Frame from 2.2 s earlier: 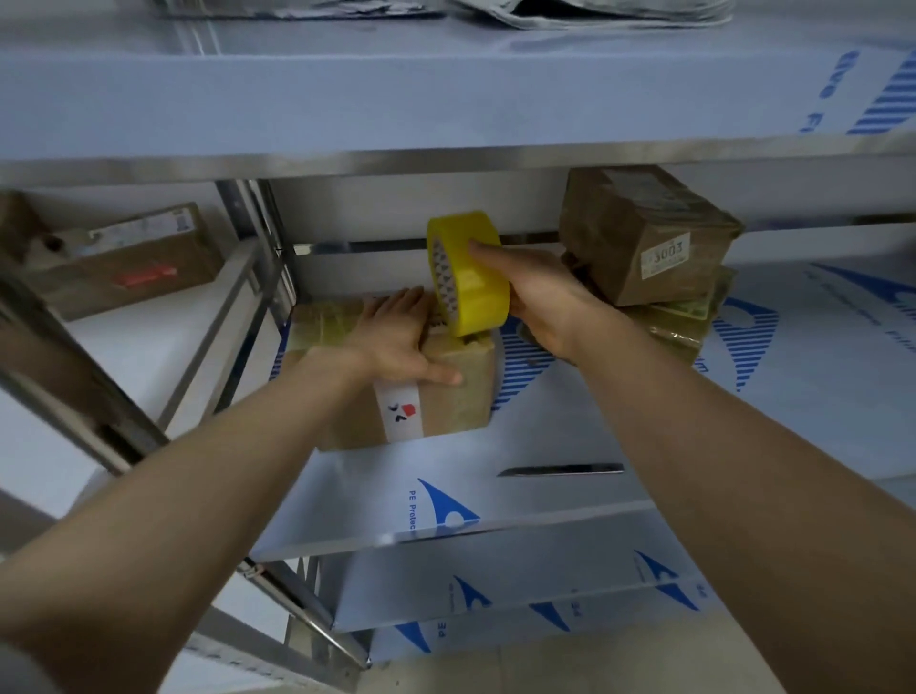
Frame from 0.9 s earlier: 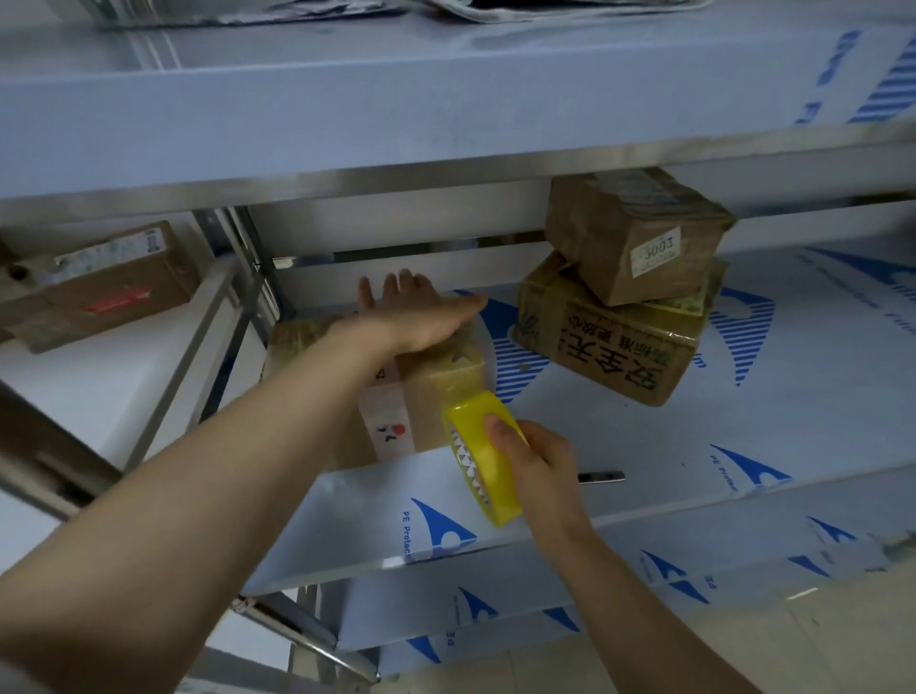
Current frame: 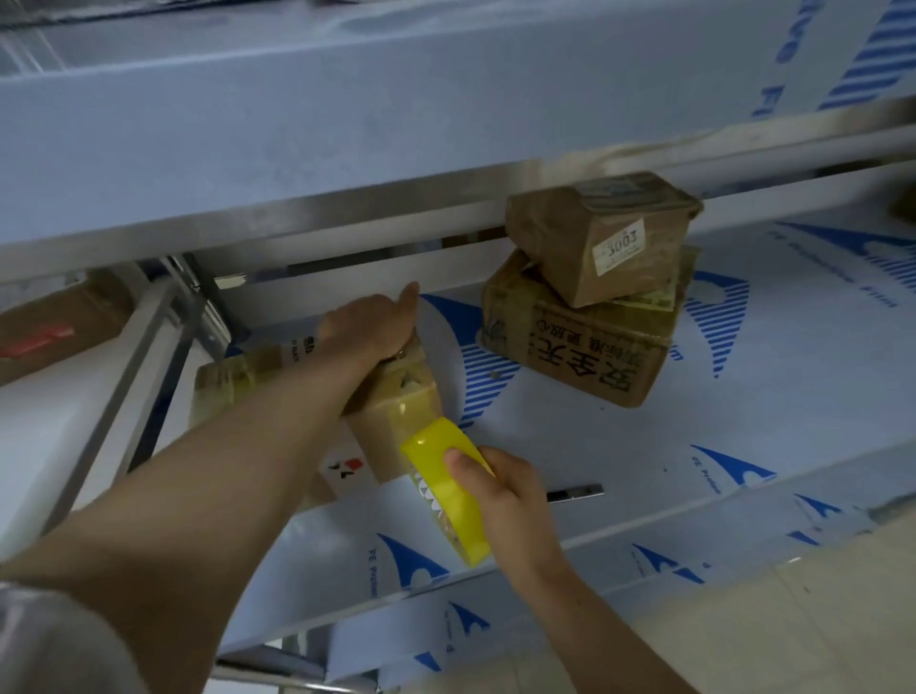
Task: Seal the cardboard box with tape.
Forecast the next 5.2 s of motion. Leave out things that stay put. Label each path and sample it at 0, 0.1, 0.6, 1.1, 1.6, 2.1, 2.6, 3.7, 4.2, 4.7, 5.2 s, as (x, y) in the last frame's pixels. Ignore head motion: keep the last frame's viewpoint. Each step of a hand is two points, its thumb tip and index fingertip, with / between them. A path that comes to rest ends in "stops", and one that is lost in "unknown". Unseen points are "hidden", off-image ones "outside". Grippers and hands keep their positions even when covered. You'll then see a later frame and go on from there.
cardboard box with white tape stripe: (322, 422) (322, 420) (310, 405) (316, 404) (307, 406) stops
yellow tape roll: (451, 489) (449, 483) (443, 482) (428, 489) (421, 492) (419, 481) (426, 474) (414, 482) stops
slim metal utility knife: (572, 494) (572, 494) (572, 494) (572, 494) (572, 494) (537, 444) (391, 375) (443, 346) (453, 379) (435, 385) (431, 387)
left hand: (417, 283)/(380, 302) (411, 278)/(387, 311) (458, 321)/(397, 288) (428, 403)/(400, 327) (424, 419)/(433, 429) (423, 415)/(412, 421) (422, 397)/(410, 401) (394, 414)/(402, 418) (388, 413)/(397, 413) stops
right hand: (442, 454)/(457, 491) (441, 450)/(457, 485) (437, 445)/(451, 485) (422, 451)/(419, 467) (416, 437)/(418, 470) (559, 454)/(558, 460) (393, 397)/(369, 346) (468, 378)/(434, 344) (467, 371)/(473, 392) (486, 383)/(487, 383) (465, 361)/(435, 354)

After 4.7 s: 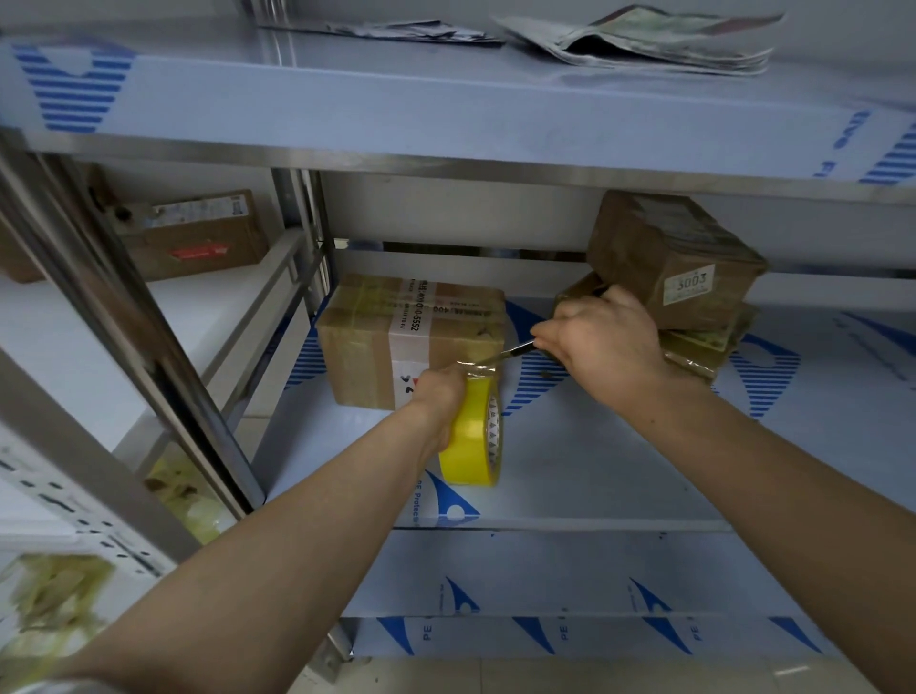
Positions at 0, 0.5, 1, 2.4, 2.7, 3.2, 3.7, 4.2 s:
yellow tape roll: (471, 429) (471, 431) (471, 431) (470, 431) (466, 431) (449, 460) (443, 457) (506, 458)
slim metal utility knife: (515, 351) (513, 351) (524, 352) (578, 442) stops
left hand: (464, 365)/(467, 373) (459, 367)/(464, 372) (459, 368)/(465, 374) (464, 366)/(468, 374) (465, 365)/(464, 374) (453, 390)/(443, 391) (449, 395)/(455, 395) (507, 405)/(509, 403)
right hand: (553, 363)/(556, 361) (543, 338)/(517, 330) (539, 346)/(537, 344) (514, 309)/(503, 286) (469, 339)/(457, 302) (454, 357)/(455, 305) (479, 378)/(451, 309) (522, 400)/(517, 394)

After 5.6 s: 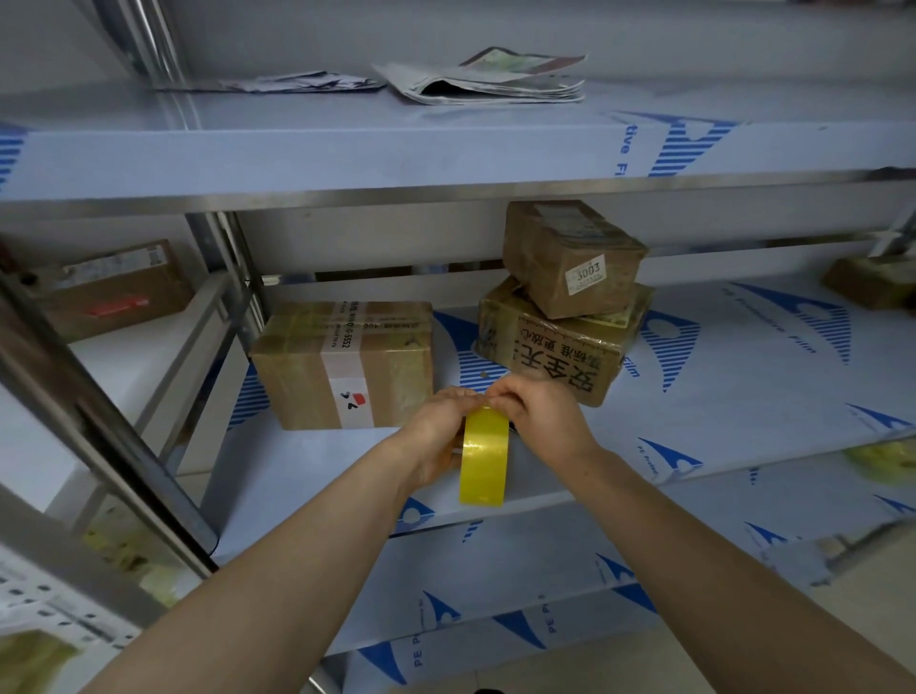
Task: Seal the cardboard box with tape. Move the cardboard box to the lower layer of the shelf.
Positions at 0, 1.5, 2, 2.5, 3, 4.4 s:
cardboard box with white tape stripe: (345, 363) (345, 363) (346, 363) (366, 311) (638, 340) outside
yellow tape roll: (484, 455) (512, 438) stops
left hand: (486, 397)/(487, 405) (394, 384)/(398, 387) (272, 367)/(248, 354) (244, 290)/(269, 296) (514, 263)/(545, 287) outside
right hand: (492, 396)/(488, 391) (500, 472)/(483, 418) (405, 351)/(454, 328) (458, 296)/(454, 290) (756, 325)/(733, 319) outside

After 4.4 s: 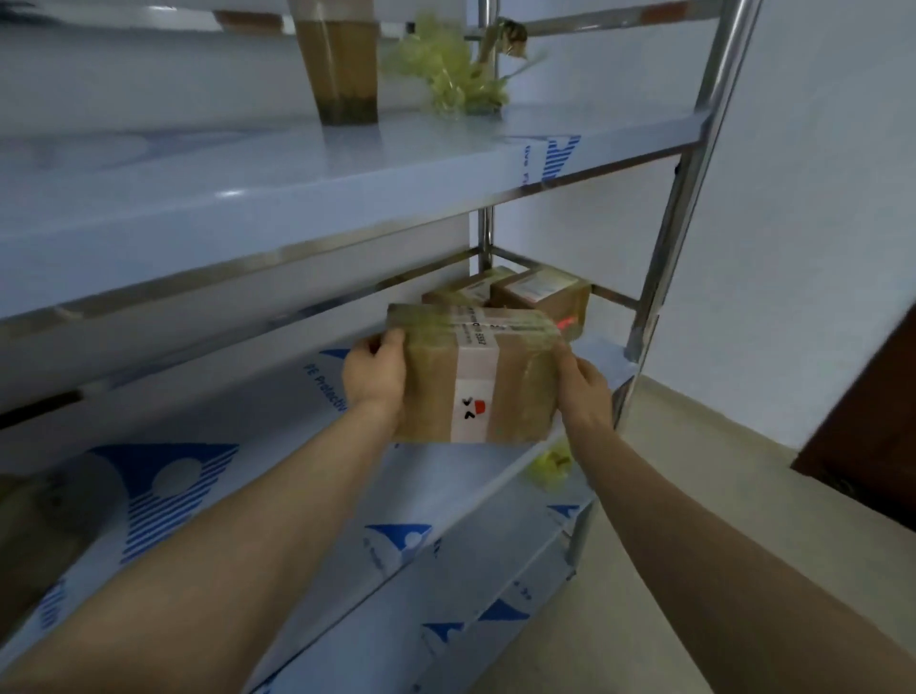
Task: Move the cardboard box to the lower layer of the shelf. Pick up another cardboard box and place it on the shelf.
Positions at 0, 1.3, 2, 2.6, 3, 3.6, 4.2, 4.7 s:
cardboard box with white tape stripe: (475, 373) (381, 328) (393, 313) stops
left hand: (394, 330)/(400, 343) (349, 327)/(330, 321) (378, 338)/(353, 326) (433, 380)/(398, 362) (332, 508)/(278, 493) outside unknown
right hand: (566, 339)/(554, 353) (437, 286)/(432, 298) (446, 293)/(446, 288) (439, 367)/(435, 367) (339, 493)/(328, 480) outside outside outside

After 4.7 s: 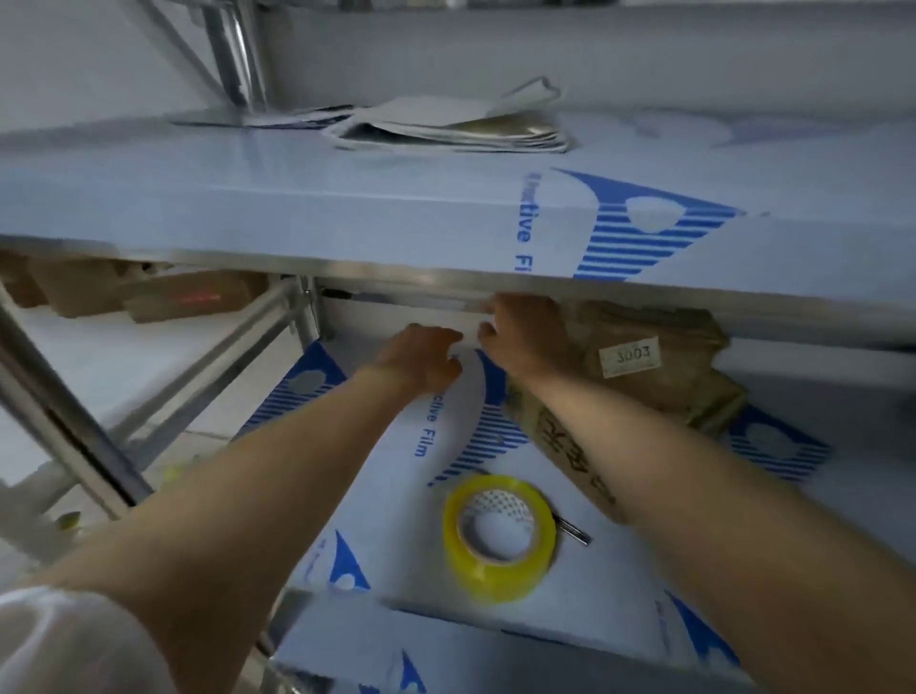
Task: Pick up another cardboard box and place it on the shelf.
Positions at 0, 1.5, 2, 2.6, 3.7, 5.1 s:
brown cardboard box with 3003 sticker: (647, 358) (404, 371) (367, 415) (364, 452) (355, 444) (353, 425)
left hand: (455, 356)/(458, 325) (289, 313)/(307, 327) (261, 417)/(263, 415) (262, 434)/(270, 438) (209, 388)/(264, 424) (235, 385)/(258, 380)
right hand: (480, 318)/(491, 320) (388, 446)/(391, 401) (376, 504)/(370, 459) (382, 470)/(408, 453) (394, 499)/(406, 467) (415, 421)/(411, 445)

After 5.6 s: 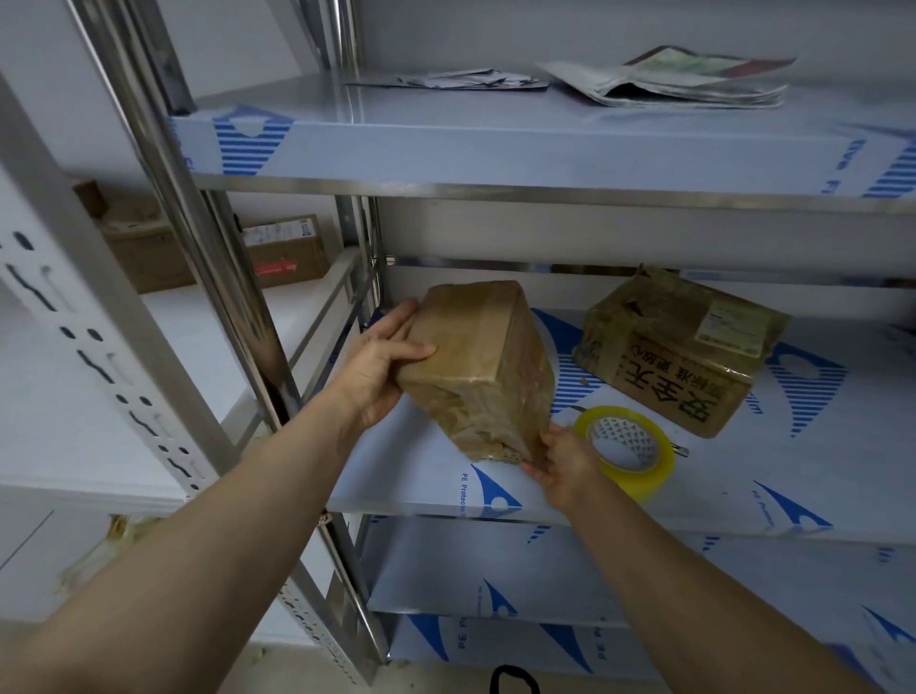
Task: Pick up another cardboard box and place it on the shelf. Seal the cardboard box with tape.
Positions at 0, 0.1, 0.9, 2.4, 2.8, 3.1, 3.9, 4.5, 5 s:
brown cardboard box with 3003 sticker: (479, 369) (483, 368) (492, 368) (473, 378) (492, 397) (466, 400) (486, 390) (496, 389) (503, 432)
left hand: (434, 361)/(418, 310) (430, 362)/(426, 307) (412, 342)/(424, 333) (399, 344)/(412, 382) (473, 334)/(430, 329) (454, 358)/(454, 353) (476, 359)/(450, 316) (449, 320)/(435, 320) (435, 359)/(437, 379)
right hand: (540, 433)/(530, 422) (540, 432)/(528, 422) (555, 417)/(561, 390) (536, 328)/(545, 320) (505, 313)/(509, 311) (478, 357)/(483, 326) (497, 341)/(485, 354) (504, 324)/(514, 369) (447, 388)/(493, 386)

